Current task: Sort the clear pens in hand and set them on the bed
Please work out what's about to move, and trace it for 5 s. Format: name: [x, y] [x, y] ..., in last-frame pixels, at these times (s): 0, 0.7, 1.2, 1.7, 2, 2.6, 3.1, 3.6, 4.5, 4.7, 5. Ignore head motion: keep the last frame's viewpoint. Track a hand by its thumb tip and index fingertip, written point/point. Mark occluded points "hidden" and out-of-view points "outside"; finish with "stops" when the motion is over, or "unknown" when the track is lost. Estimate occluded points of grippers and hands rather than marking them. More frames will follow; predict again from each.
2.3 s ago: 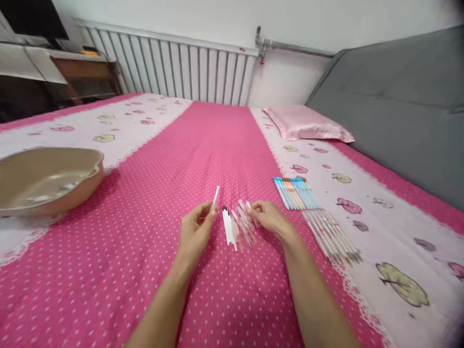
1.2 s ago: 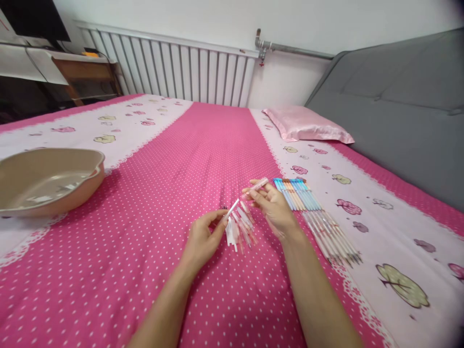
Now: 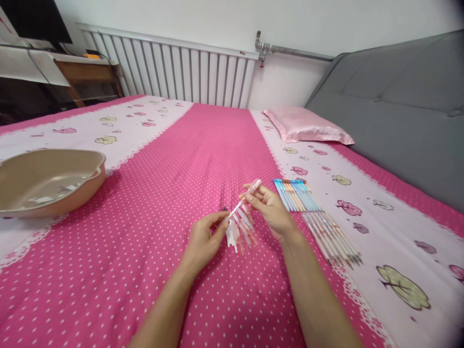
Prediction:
clear pink pen barrel: [252, 190] [243, 197] [241, 198] [242, 199] [243, 202] [238, 201] stops
right hand: [245, 195]/[244, 188] [238, 203]/[236, 192] [236, 204]/[234, 193] [235, 205]/[237, 203] [235, 204]/[242, 207] [235, 209]/[231, 192] [231, 212]/[231, 200] [236, 208]/[231, 188] [234, 211]/[229, 189] [234, 211]/[228, 191] [232, 212]/[229, 194]

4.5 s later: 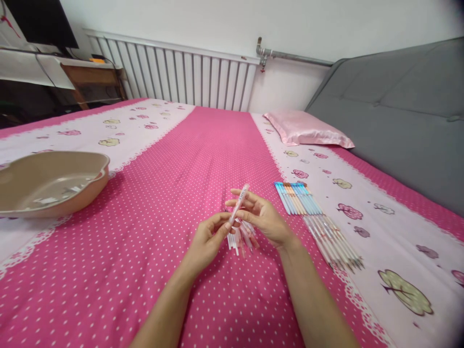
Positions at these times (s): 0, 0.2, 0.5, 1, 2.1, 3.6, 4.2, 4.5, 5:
clear pink pen barrel: [239, 204] [239, 204] [239, 205] [237, 204] [237, 208] [234, 205] [226, 200] [210, 201] [224, 203]
left hand: [236, 223]/[241, 217] [235, 223]/[242, 217] [237, 224]/[242, 218] [236, 223]/[242, 217] [238, 232]/[231, 226] [234, 225]/[233, 225] [231, 220]/[231, 213] [217, 211]/[225, 209] [218, 214]/[221, 202]
right hand: [236, 213]/[231, 192] [236, 213]/[231, 194] [235, 214]/[231, 196] [236, 213]/[231, 192] [229, 221]/[227, 201] [230, 219]/[226, 204] [226, 215]/[226, 195] [227, 213]/[222, 205] [232, 224]/[229, 220]

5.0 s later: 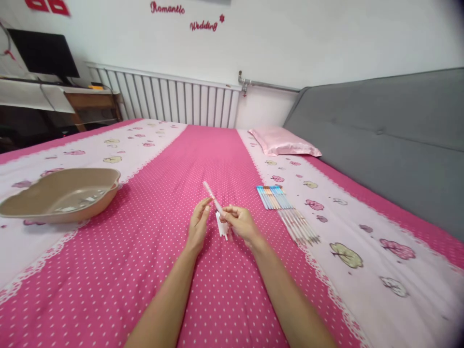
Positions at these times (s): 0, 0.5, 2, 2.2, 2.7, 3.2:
clear pink pen barrel: [215, 199] [291, 231] [284, 227] stops
left hand: [210, 207]/[212, 200] [180, 260]/[179, 247] [187, 290]/[178, 264] stops
right hand: [220, 212]/[219, 212] [294, 245]/[292, 239] [289, 238]/[290, 234] [291, 241]/[292, 236] stops

